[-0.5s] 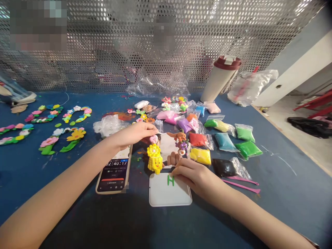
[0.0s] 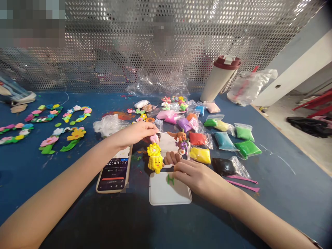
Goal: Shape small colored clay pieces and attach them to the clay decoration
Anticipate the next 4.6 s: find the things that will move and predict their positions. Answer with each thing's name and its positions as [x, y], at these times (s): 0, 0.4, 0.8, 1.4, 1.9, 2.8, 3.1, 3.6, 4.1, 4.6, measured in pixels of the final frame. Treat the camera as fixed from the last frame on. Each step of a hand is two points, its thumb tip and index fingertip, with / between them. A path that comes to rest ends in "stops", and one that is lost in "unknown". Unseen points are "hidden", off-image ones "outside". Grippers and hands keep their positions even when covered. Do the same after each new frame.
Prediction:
green clay letter H: [170, 180] [170, 179] [172, 179] [167, 147] [160, 135] stops
right hand: [175, 177]/[173, 179] [176, 176]/[174, 179] [177, 176]/[177, 179] [175, 141]/[172, 146] [170, 125]/[168, 135] [168, 129]/[170, 138] [168, 129]/[169, 138] [170, 130]/[167, 137] [164, 130]/[161, 135] [163, 130]/[160, 134]

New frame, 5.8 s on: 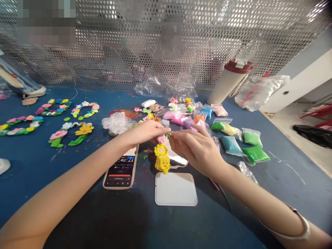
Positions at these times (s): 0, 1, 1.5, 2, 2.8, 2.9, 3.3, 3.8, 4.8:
left hand: [176, 132]/[165, 142] [174, 132]/[165, 141] [177, 132]/[163, 140] [176, 133]/[165, 141] [173, 132]/[165, 140] [174, 132]/[164, 141] [176, 135]/[167, 144] [178, 129]/[165, 141] [176, 122]/[167, 137]
right hand: [182, 140]/[173, 140] [180, 144]/[170, 142] [176, 138]/[173, 136] [176, 139]/[172, 138] [175, 149]/[169, 149] [174, 149]/[168, 148] [181, 142]/[171, 140] [199, 125]/[188, 128] [178, 150]/[175, 142]

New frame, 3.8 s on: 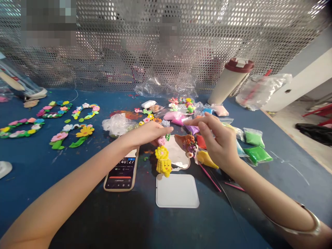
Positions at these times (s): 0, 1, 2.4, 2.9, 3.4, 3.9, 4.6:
bag of bright yellow clay: [207, 159] [207, 159] [208, 159] [218, 156] [217, 160] [212, 194] [202, 202]
left hand: [179, 130]/[165, 142] [176, 124]/[168, 138] [164, 194]/[156, 205] [169, 222]/[157, 232] [167, 221]/[158, 232] [180, 234]/[172, 229] [189, 210]/[179, 216]
right hand: [200, 126]/[189, 129] [179, 152]/[176, 144] [202, 161]/[200, 150] [212, 158]/[215, 153] [208, 163]/[210, 157] [202, 198]/[199, 188] [198, 229]/[197, 187]

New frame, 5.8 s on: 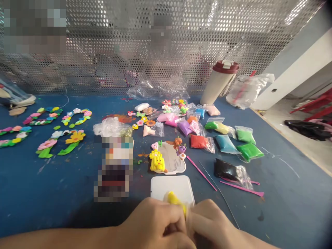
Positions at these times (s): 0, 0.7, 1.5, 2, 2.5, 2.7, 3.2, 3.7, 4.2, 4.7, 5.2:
bag of bright yellow clay: [177, 203] [176, 205] [182, 211] [182, 208] [181, 204] [186, 212] [198, 215] [193, 221] [215, 129] stops
bag of magenta clay: [173, 120] [173, 120] [173, 120] [173, 120] [173, 120] [173, 120] [173, 120] [173, 120] [173, 120] [177, 115] [183, 108]
left hand: outside [203, 238]/[169, 241] [193, 244]/outside [187, 239]/[166, 246] [187, 242]/[164, 248] [192, 245]/outside [185, 221]/[174, 228] [183, 220]/[176, 232] [180, 214]/[174, 225] [183, 222]/[172, 232] [180, 218]/[172, 230]
right hand: outside [181, 248]/[208, 243] outside unknown

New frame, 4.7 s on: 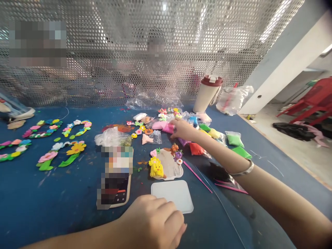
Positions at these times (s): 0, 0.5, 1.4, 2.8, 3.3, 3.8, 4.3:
bag of magenta clay: [173, 124] [177, 118] [180, 190] [177, 183] [184, 191] [178, 189] [184, 182]
left hand: [182, 220]/[173, 231] [179, 216]/[173, 228] [180, 223]/[173, 234] [171, 186]/[177, 187] [172, 192]/[172, 202] [171, 203]/[182, 197] [158, 164]/[158, 173]

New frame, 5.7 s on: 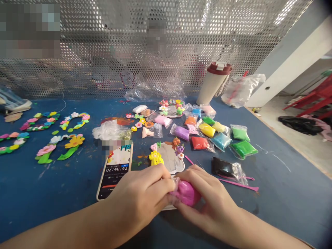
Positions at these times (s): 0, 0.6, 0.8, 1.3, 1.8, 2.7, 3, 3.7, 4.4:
bag of magenta clay: [185, 192] [191, 177] [191, 169] [189, 170] [193, 165] [185, 184] [182, 194] [175, 198] [175, 196]
small piece of magenta clay: hidden [153, 160] [151, 155] [154, 163] [157, 170] hidden hidden hidden hidden
left hand: [173, 188]/[171, 196] [159, 160]/[152, 176] [151, 141]/[148, 165] [169, 166]/[170, 169] [169, 173]/[172, 161] [178, 177]/[183, 173] [177, 177]/[180, 191] [175, 180]/[181, 190] [173, 183]/[164, 197]
right hand: [175, 197]/[175, 192] [182, 184]/[188, 182] [181, 178]/[187, 174] [180, 179]/[183, 174] [181, 174]/[186, 168] [170, 198]/[182, 185] [187, 175]/[191, 191] [184, 180]/[183, 194] [182, 186]/[183, 197]

